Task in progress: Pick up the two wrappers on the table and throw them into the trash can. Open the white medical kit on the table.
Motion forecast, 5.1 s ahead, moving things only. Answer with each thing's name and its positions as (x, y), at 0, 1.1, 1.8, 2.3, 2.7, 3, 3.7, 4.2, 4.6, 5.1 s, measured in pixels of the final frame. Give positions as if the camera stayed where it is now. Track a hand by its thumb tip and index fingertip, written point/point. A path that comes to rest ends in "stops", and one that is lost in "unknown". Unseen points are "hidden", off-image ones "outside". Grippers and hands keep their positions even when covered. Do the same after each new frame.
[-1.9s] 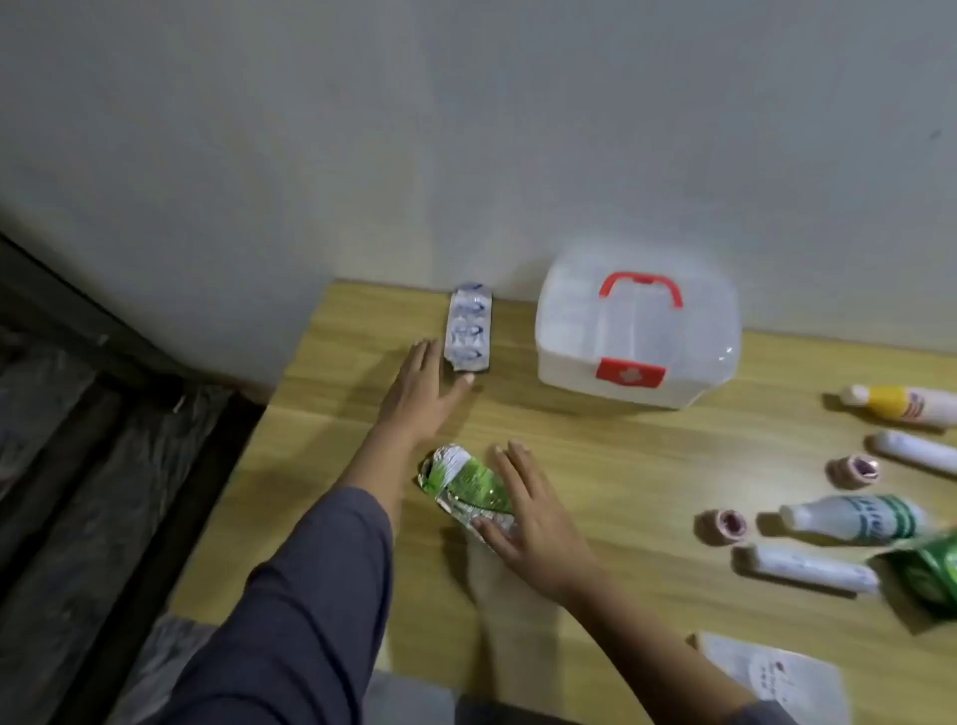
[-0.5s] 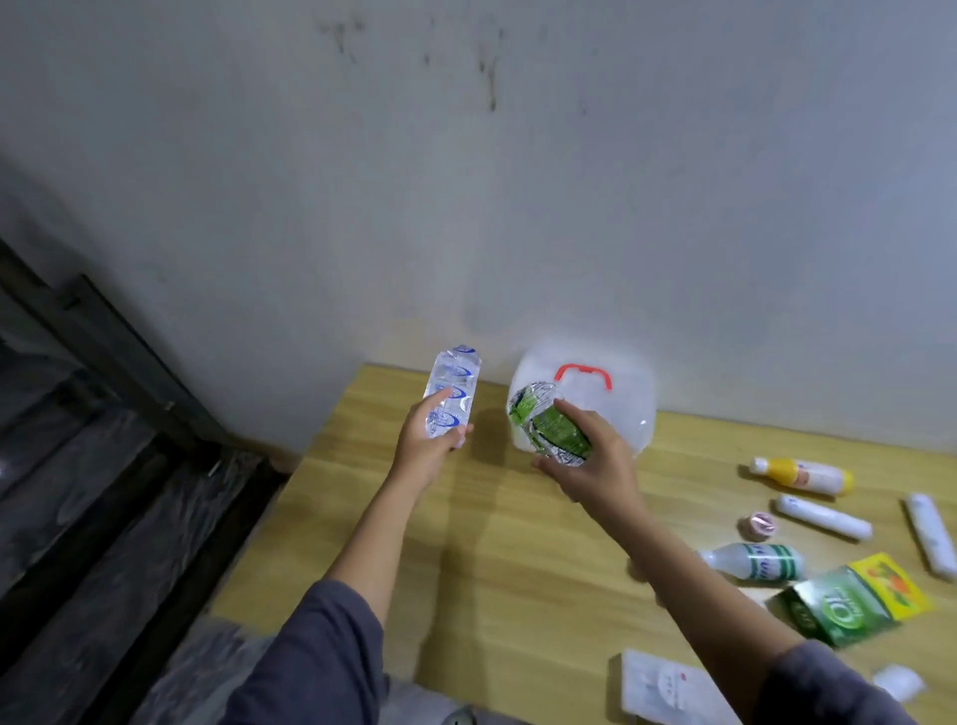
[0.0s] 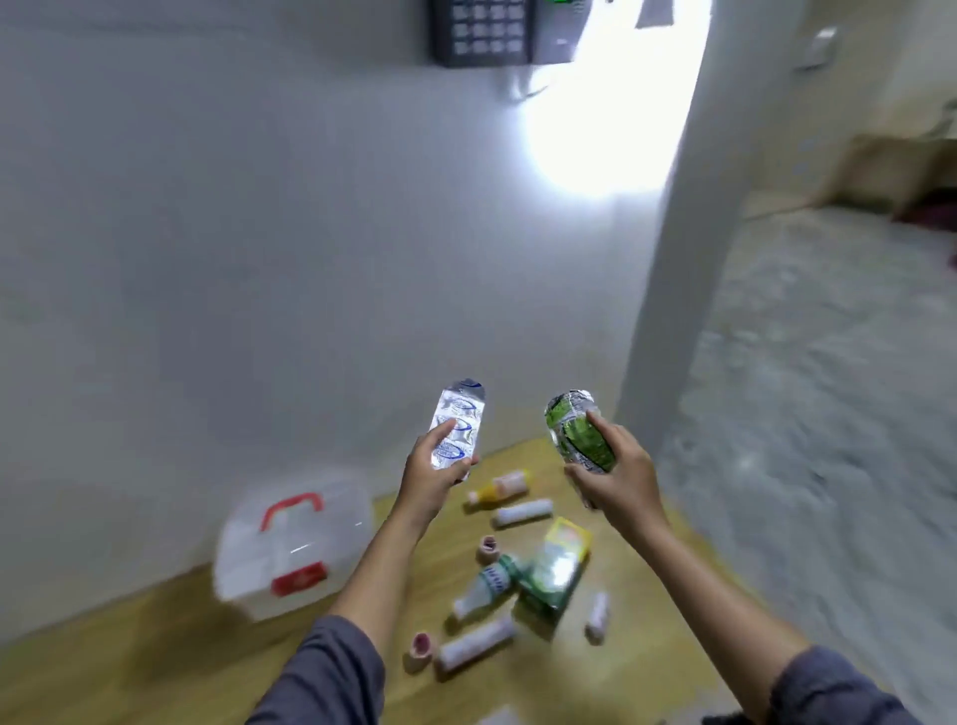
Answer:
silver and blue blister wrapper: (456, 428) outside outside outside hidden hidden hidden hidden hidden hidden
green foil wrapper: (579, 435) outside outside hidden hidden hidden hidden hidden hidden hidden
white medical kit with red handle: (293, 547) (293, 547) (293, 547) (293, 547) (293, 547) (293, 547) (293, 547) (293, 547) (332, 574) (333, 581)
left hand: (469, 467)/(458, 426) outside outside outside/(893, 666) (783, 517)/(755, 452) (552, 450)/(530, 398) (268, 610)/(234, 532) (301, 596)/(252, 536) (317, 605)/(259, 548) (329, 598)/(264, 561)
right hand: (570, 471)/(582, 415) outside outside outside (896, 565)/(950, 533) (630, 461)/(654, 417) (312, 591)/(300, 523) (337, 581)/(318, 527) (336, 603)/(325, 575) (321, 561)/(310, 534)

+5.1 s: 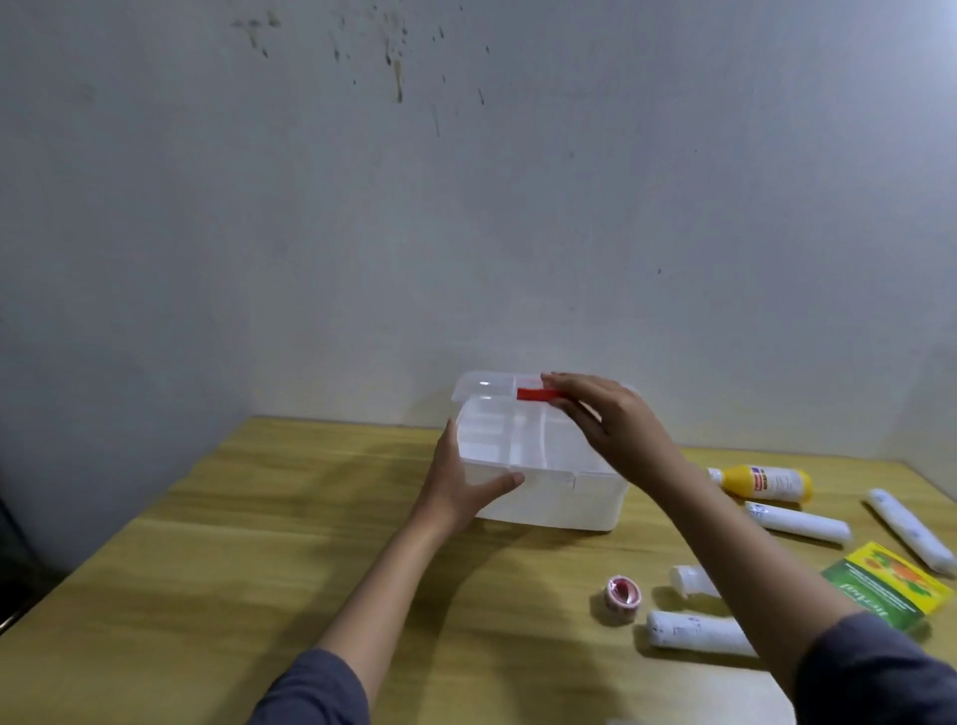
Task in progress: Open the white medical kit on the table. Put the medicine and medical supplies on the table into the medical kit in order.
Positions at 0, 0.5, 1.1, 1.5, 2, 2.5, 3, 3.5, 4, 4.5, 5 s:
green and yellow medicine box: (885, 587) (885, 587) (885, 587) (885, 587) (885, 587) (885, 587) (837, 598) (647, 436) (593, 442) (598, 450) (576, 455)
left hand: (527, 477)/(471, 416) (540, 467)/(484, 418) (537, 467)/(473, 418) (545, 475)/(490, 425) (546, 481)/(485, 428) (533, 474)/(465, 431) (533, 474)/(461, 433) (536, 483)/(472, 433) (553, 482)/(501, 417) (548, 482)/(501, 418) (540, 481)/(494, 417)
right hand: (553, 401)/(543, 379) (569, 300)/(578, 291) (633, 315)/(618, 319) (633, 356)/(627, 345) (657, 374)/(665, 357) (872, 671)/(830, 567) (845, 661)/(814, 550) (621, 472)/(630, 399) (563, 479)/(558, 425) (595, 467)/(589, 418) (558, 478)/(558, 435)

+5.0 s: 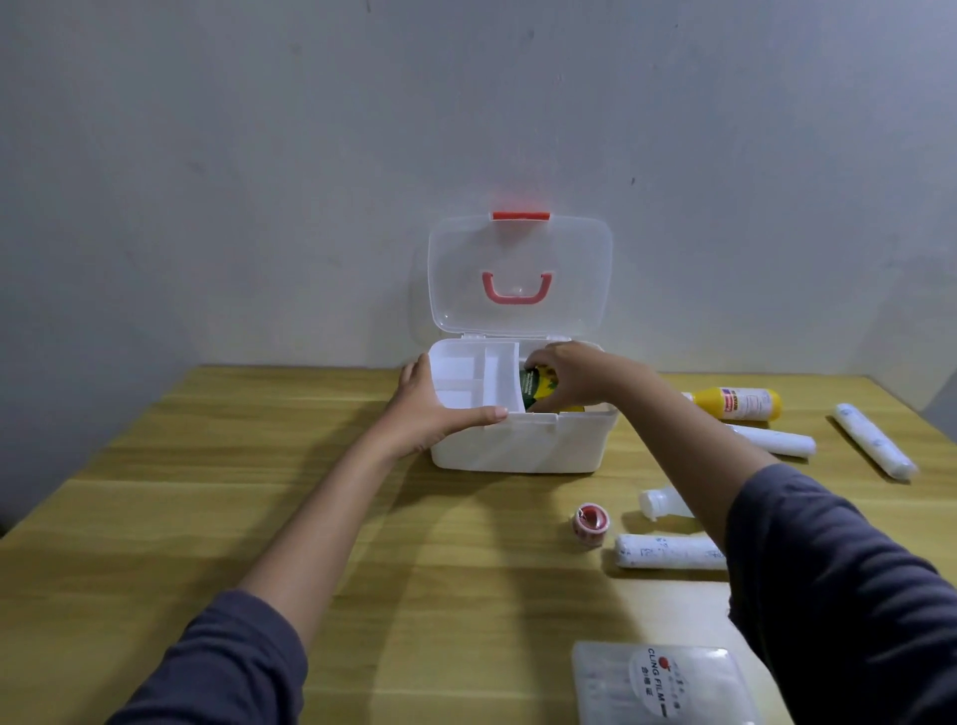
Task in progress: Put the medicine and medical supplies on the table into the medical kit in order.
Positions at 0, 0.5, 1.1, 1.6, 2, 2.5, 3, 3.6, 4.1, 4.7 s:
clear flat plastic case: (662, 685) (662, 685) (662, 685) (662, 685) (650, 562) (577, 366) (543, 383) (541, 384) (546, 387) (537, 383)
left hand: (504, 414)/(456, 352) (502, 411)/(453, 348) (513, 413)/(449, 353) (503, 404)/(428, 361) (500, 405)/(424, 367) (518, 408)/(451, 346) (511, 414)/(461, 345) stops
right hand: (526, 411)/(526, 367) (533, 407)/(516, 382) (586, 396)/(578, 374) (622, 723)/(592, 612) (612, 610)/(596, 511) (554, 384)/(557, 342) (518, 406)/(518, 375) (533, 405)/(525, 369) (542, 405)/(528, 373) (690, 404)/(682, 381)

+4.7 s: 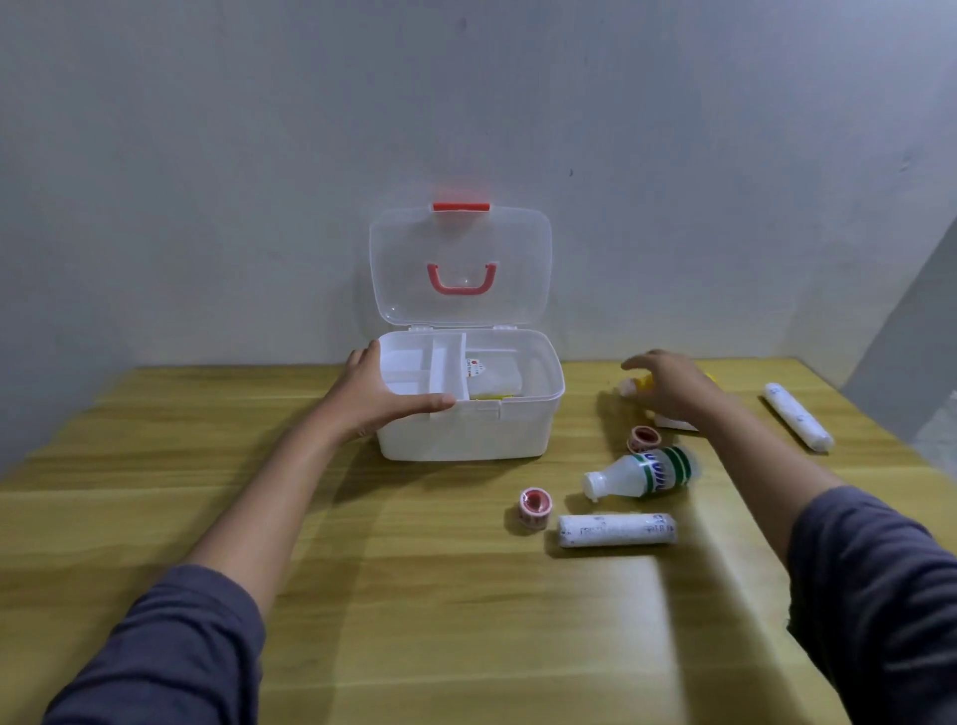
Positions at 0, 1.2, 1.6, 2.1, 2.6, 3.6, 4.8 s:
yellow bottle with white cap: (658, 387) (484, 377) (493, 382) stops
white bottle with green label: (644, 472) (644, 472) (644, 472) (634, 479) (617, 339) (534, 377) (534, 377)
white wrapped bandage roll: (799, 416) (799, 416) (799, 416) (799, 416) (799, 416) (799, 416) (674, 408)
right hand: (633, 389)/(625, 368) (467, 371)/(482, 356) (541, 377)/(543, 354) (597, 484)/(581, 462) (618, 318)/(626, 295) (692, 384)/(716, 358) (664, 425)/(675, 399)

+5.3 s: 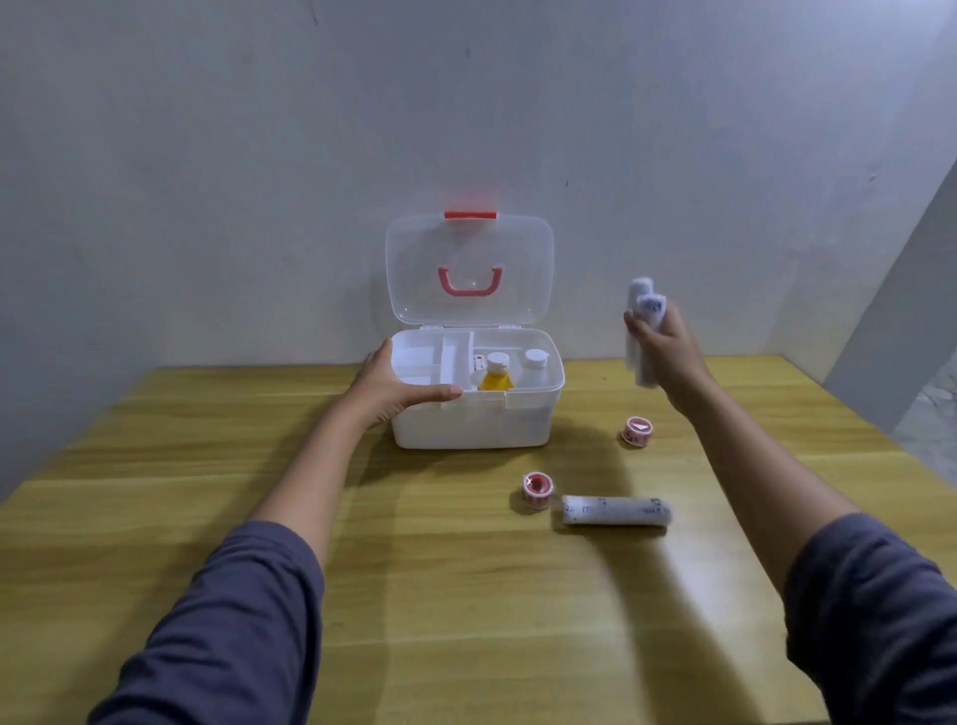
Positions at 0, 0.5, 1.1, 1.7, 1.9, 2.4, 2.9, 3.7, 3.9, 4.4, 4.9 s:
white wrapped bandage roll: (650, 341) (534, 315) (519, 336) hidden hidden hidden hidden hidden hidden hidden hidden
white wrapped bandage roll: (639, 321) (548, 305) (524, 344) stops
white wrapped bandage roll: (616, 511) (616, 511) (616, 511) (616, 511) (616, 511) (616, 511) (610, 478) (619, 406) (521, 328) (418, 348) (429, 331)
left hand: (464, 389)/(423, 339) (462, 389)/(422, 339) (464, 388)/(421, 339) (466, 388)/(410, 339) (459, 387)/(395, 344) (458, 385)/(393, 348) (459, 385)/(394, 346) (460, 390)/(398, 347) (462, 393)/(400, 350) (452, 395)/(398, 357) (460, 392)/(408, 359)
right hand: (626, 314)/(632, 311) (535, 308)/(551, 302) (539, 350)/(532, 339) (612, 378)/(607, 367) (703, 442)/(707, 421) (682, 540)/(697, 490) (571, 514)/(565, 456) (602, 413)/(609, 388) (501, 338)/(516, 310) (406, 378)/(413, 333) (437, 330)/(436, 323)

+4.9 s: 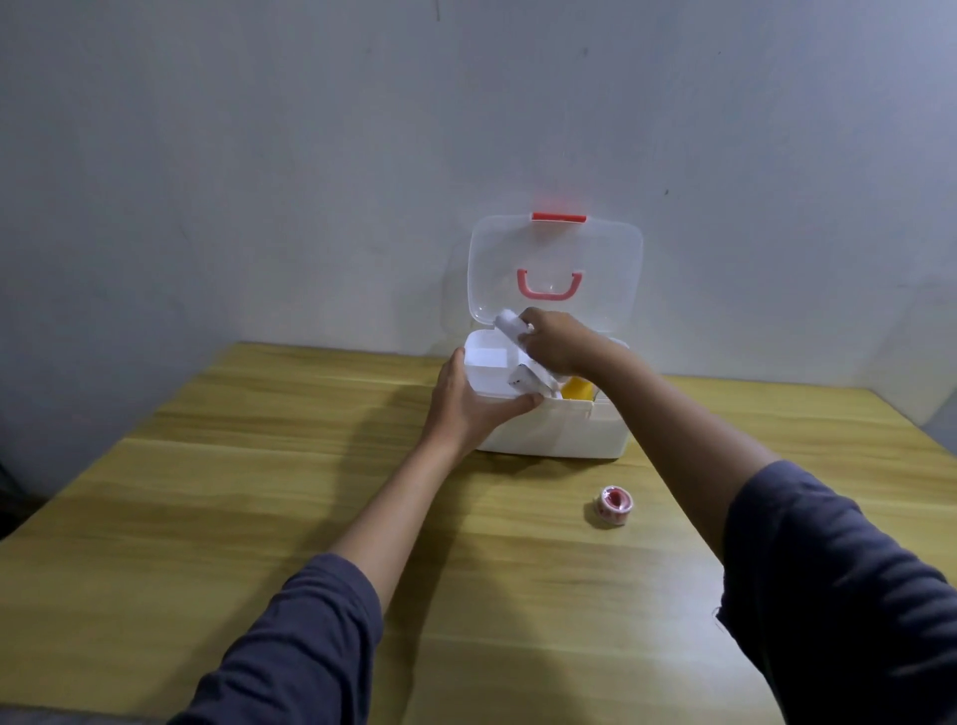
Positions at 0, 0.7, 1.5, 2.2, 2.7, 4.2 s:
white wrapped bandage roll: (519, 332) (538, 358) (543, 370) stops
short white bandage roll: (531, 380) (531, 380) (501, 375) stops
red and white tape roll: (720, 455) (720, 455) (720, 455) (720, 455) (720, 455) (673, 466)
right hand: (526, 332)/(521, 324) (528, 348)/(533, 332) (487, 360)/(492, 353) (548, 342)/(544, 327) (601, 506)/(594, 476) (647, 465)/(669, 468)

